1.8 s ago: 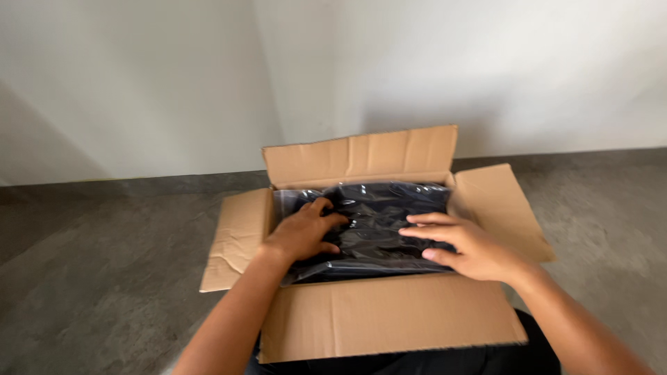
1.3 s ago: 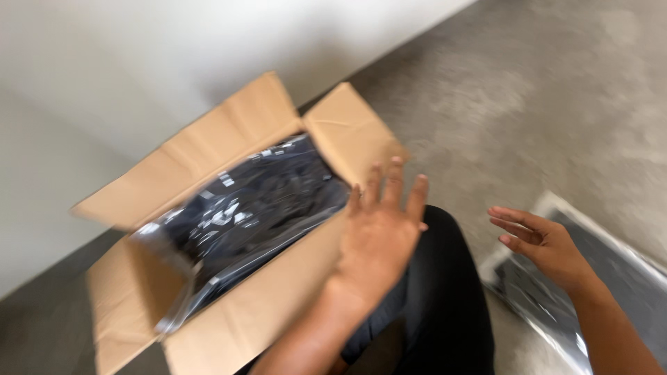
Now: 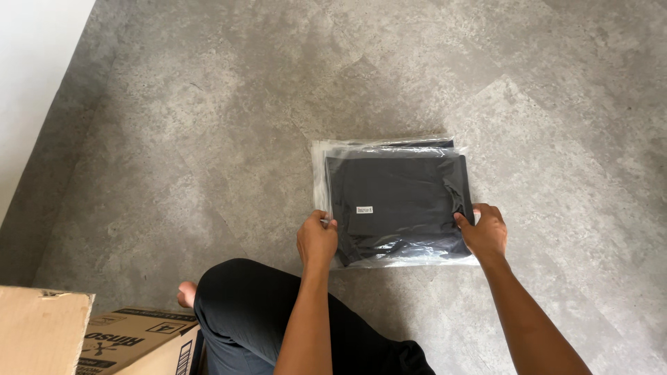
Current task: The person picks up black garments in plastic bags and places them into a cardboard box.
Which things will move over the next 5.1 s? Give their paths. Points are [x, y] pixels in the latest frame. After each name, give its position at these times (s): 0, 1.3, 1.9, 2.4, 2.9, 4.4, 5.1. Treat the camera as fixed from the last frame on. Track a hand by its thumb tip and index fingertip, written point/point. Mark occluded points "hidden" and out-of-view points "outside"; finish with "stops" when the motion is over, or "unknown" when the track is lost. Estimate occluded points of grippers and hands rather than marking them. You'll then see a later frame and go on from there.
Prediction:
black garment in clear plastic bag: [398, 206] [394, 213] [362, 166] [169, 213] outside outside outside
left hand: [332, 222]/[329, 219] [322, 217]/[318, 210] [243, 230]/[225, 182] outside outside outside outside
right hand: [455, 216]/[472, 209] [446, 211]/[448, 207] [410, 165]/[417, 155] [220, 174]/[219, 166] outside outside outside

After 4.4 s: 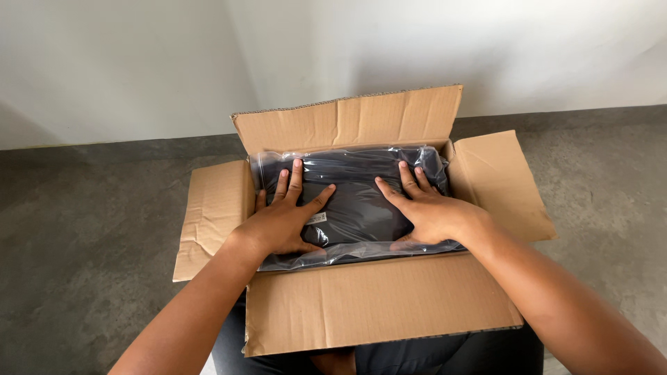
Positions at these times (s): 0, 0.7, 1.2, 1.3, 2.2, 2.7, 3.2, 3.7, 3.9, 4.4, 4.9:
black garment in clear plastic bag: [356, 206] [355, 203] [340, 183] [340, 183] [340, 183] [340, 183] [340, 183] [340, 183] [340, 183] [340, 183] hidden
black garment in clear plastic bag: outside outside outside outside outside outside outside outside outside outside [384, 181]
left hand: [323, 256]/[331, 189] [323, 255]/[328, 195] [442, 273]/[450, 215] [466, 296]/[491, 247] outside outside outside outside outside [554, 244]/[636, 200] [263, 204]/[255, 138]
right hand: [390, 255]/[380, 182] [386, 251]/[377, 186] [461, 222]/[461, 189] [515, 219]/[518, 196] outside outside outside outside outside outside [507, 158]/[494, 139]

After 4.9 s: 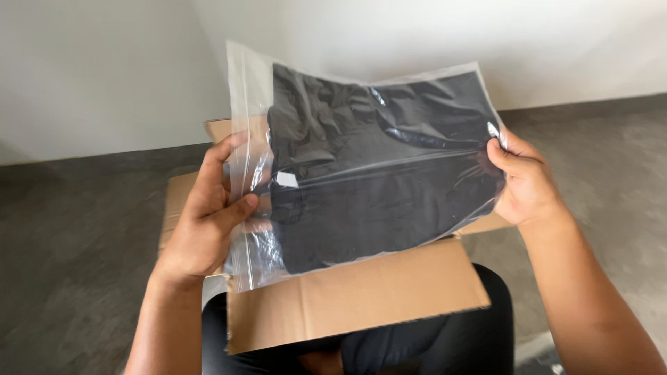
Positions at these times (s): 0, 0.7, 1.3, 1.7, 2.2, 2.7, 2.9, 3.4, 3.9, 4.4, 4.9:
black garment in clear plastic bag: [370, 172] [327, 175] [339, 188] [336, 188] [338, 193] [337, 193] [339, 190] [348, 177] stops
left hand: [254, 199]/[243, 136] [253, 201]/[239, 160] [299, 219]/[280, 192] [301, 216]/[279, 193] [297, 237]/[306, 189] [300, 235]/[307, 193] [300, 235]/[309, 192] [384, 225]/[383, 170] [595, 350]/[623, 331] outside/[592, 346] [578, 370]/[576, 340]
right hand: [487, 144]/[475, 127] [411, 200]/[440, 112] [402, 189]/[396, 134] [397, 213]/[376, 159] [390, 229]/[368, 164] [391, 225]/[368, 170] [389, 225]/[371, 169] [443, 200]/[440, 172] [582, 294]/[582, 282] outside outside

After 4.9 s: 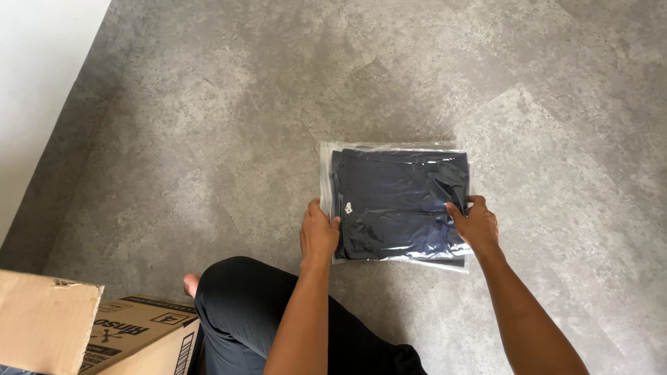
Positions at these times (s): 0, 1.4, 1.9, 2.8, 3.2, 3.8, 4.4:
dark navy garment in clear plastic bag: [401, 204] [366, 209] [101, 301] [35, 371] outside outside outside
left hand: [337, 220]/[317, 202] [286, 221]/[281, 192] outside/[6, 341] outside outside outside outside
right hand: [444, 206]/[467, 203] [438, 196]/[434, 169] [279, 188]/[258, 133] [188, 222]/[166, 175] [135, 288]/[65, 273] outside outside

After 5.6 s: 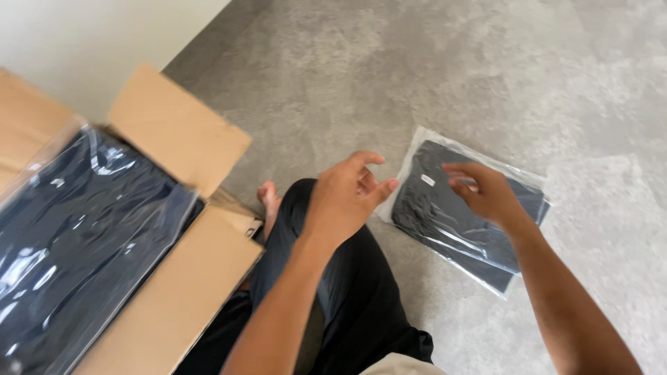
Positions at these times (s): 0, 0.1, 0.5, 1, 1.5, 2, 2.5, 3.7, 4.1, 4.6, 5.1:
black garment in clear plastic bag: [467, 208] [467, 208] [467, 208] [465, 225] [471, 224] [467, 224] [461, 230] [467, 221] [475, 229] [469, 239] [470, 238]
left hand: [397, 187]/[384, 164] [406, 178]/[394, 165] [420, 204]/[394, 185] [408, 199]/[406, 193] [412, 201]/[409, 202] [408, 197]/[405, 195] [421, 204]/[415, 193] [420, 203]/[424, 178] [427, 205]/[429, 205] [430, 208]/[431, 201] [428, 209]/[424, 193]
right hand: [451, 182]/[445, 166] [469, 196]/[467, 183] [513, 256]/[533, 251] [509, 282]/[515, 273] [437, 176]/[422, 169] [440, 160]/[445, 158] [522, 253]/[540, 251] [522, 259]/[538, 259] [539, 263]/[544, 260] [529, 260]/[530, 254] [534, 262]/[538, 253]

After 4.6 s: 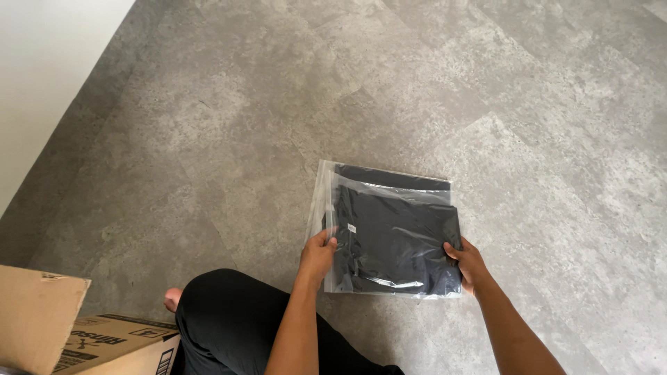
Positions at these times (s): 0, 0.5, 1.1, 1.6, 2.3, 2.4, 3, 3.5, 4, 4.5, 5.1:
black garment in clear plastic bag: [396, 240] [394, 240] [394, 222] [389, 218] [379, 230] [379, 228] [377, 231] [344, 206] outside outside outside
left hand: [332, 240]/[334, 230] [328, 243]/[323, 226] [335, 243]/[317, 228] [329, 224]/[311, 217] [309, 237]/[302, 226] [314, 233]/[302, 229] [313, 225]/[315, 212] [247, 253]/[243, 216] unknown
right hand: [442, 243]/[443, 235] [446, 243]/[448, 231] [442, 224]/[447, 211] [449, 230]/[465, 225] [431, 238]/[434, 237] [431, 237]/[437, 238] [431, 233]/[434, 243] [415, 194]/[424, 185] [141, 235]/[124, 193] outside outside

